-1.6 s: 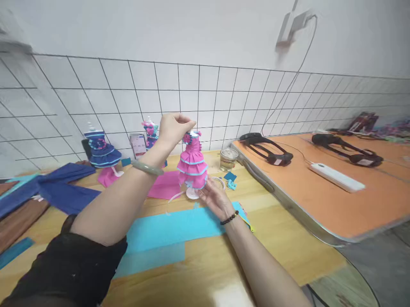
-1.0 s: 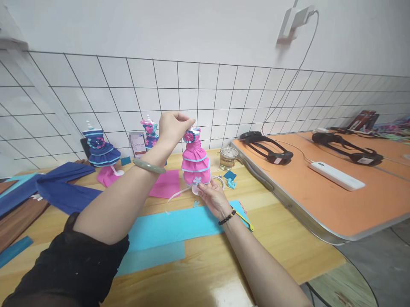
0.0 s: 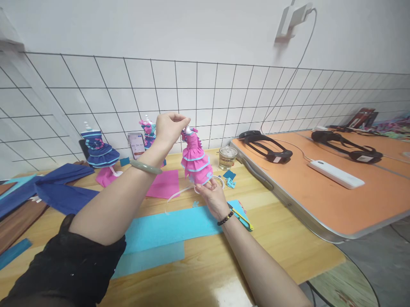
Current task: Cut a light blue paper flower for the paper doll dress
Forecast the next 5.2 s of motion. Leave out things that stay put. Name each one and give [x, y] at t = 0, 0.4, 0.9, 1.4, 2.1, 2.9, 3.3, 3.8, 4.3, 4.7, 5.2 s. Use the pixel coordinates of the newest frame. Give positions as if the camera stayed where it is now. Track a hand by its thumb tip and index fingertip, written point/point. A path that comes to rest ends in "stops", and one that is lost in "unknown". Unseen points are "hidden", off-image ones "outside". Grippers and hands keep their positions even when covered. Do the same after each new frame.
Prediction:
pink ruffled paper dress on mannequin: [195, 160] [186, 155] stops
left hand: [189, 120]/[188, 122] [182, 120]/[182, 121] [184, 124]/[185, 123] [188, 125]/[189, 123] [190, 128]/[193, 125] [190, 126]/[191, 124] [189, 125]/[191, 123] [190, 125]/[192, 123] [189, 126]/[191, 121] [169, 141]/[170, 135] [174, 185]/[176, 182]

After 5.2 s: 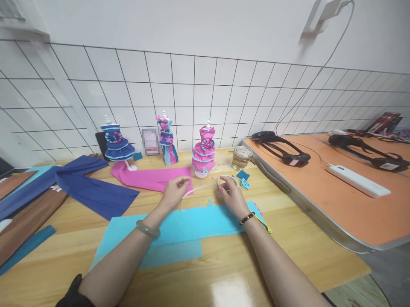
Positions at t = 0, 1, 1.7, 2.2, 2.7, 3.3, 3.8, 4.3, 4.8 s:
tiny light blue paper scrap: [210, 203] [209, 203] [203, 202] [206, 198] [250, 183] hidden hidden hidden hidden
left hand: [191, 183]/[192, 180] [191, 190]/[196, 189] [202, 202]/[205, 189] [200, 199]/[203, 187] [202, 204]/[207, 202] [205, 214]/[206, 208] [204, 212]/[205, 209] stops
right hand: [220, 187]/[219, 178] [211, 202]/[207, 191] [205, 199]/[204, 186] [208, 195]/[208, 184] [253, 185]/[251, 180] [241, 186]/[238, 181] [253, 173]/[256, 169] [248, 170]/[249, 168] [252, 178]/[259, 170]

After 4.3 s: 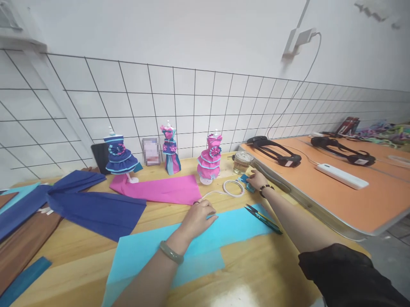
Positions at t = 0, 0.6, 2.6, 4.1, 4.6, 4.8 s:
wide dark blue paper sheet: [92, 207] [92, 207] [92, 207] [96, 216] [79, 205] [99, 202]
small teal paper square: [245, 178] [254, 179] [253, 189] [254, 190] hidden hidden
left hand: [217, 218]/[217, 215] [217, 217]/[217, 214] [172, 213]/[174, 201] [107, 234]/[118, 225] [94, 215]/[102, 207] [108, 220]/[113, 212]
right hand: [249, 173]/[250, 171] [256, 180]/[260, 172] [259, 190]/[259, 185] [261, 191]/[260, 186] unknown

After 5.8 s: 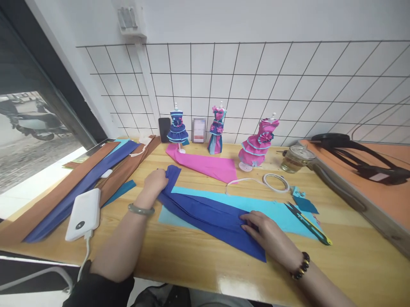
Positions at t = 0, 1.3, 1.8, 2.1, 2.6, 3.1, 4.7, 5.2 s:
wide dark blue paper sheet: [210, 216] [199, 208] [191, 200] [192, 208] [197, 220] [198, 218] [200, 216] [204, 220]
thin white paper strip: hidden hidden [156, 156] [156, 156] [168, 173] [164, 172] hidden hidden
right hand: [244, 225]/[239, 221] [233, 221]/[230, 212] [239, 226]/[233, 227] [219, 261]/[211, 254] [233, 226]/[229, 216] [231, 226]/[226, 227] [242, 239]/[236, 239] [246, 222]/[243, 217]

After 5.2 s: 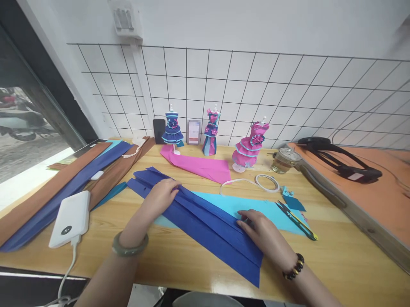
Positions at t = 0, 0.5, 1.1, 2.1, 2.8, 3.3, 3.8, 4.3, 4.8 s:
wide dark blue paper sheet: [200, 220] [209, 219] [208, 218] [207, 217] [196, 184] [206, 187] [210, 201] [208, 207] [198, 202]
left hand: [178, 191]/[184, 186] [183, 179]/[188, 181] [185, 181]/[189, 183] [180, 176]/[181, 176] [173, 162]/[171, 161] [184, 186]/[184, 187] [177, 204]/[172, 206] [173, 212]/[170, 216] [176, 206]/[178, 211]
right hand: [240, 222]/[237, 217] [253, 211]/[249, 214] [259, 217]/[252, 212] [250, 254]/[248, 220] [249, 205]/[245, 207] [262, 204]/[253, 197] [271, 232]/[258, 222] [264, 217]/[257, 212] [231, 199]/[228, 198]

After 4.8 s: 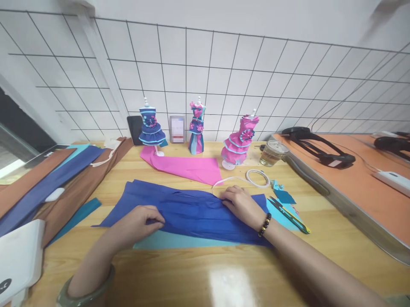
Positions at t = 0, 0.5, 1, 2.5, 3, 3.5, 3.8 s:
wide dark blue paper sheet: [189, 213] [191, 202] [192, 200] [194, 200] [201, 202] stops
left hand: [162, 223]/[166, 228] [169, 220]/[175, 224] [172, 214]/[173, 220] [158, 213]/[157, 212] [132, 212]/[128, 209] stops
right hand: [224, 202]/[221, 202] [223, 207]/[218, 197] [250, 219]/[246, 218] [269, 215]/[262, 209] stops

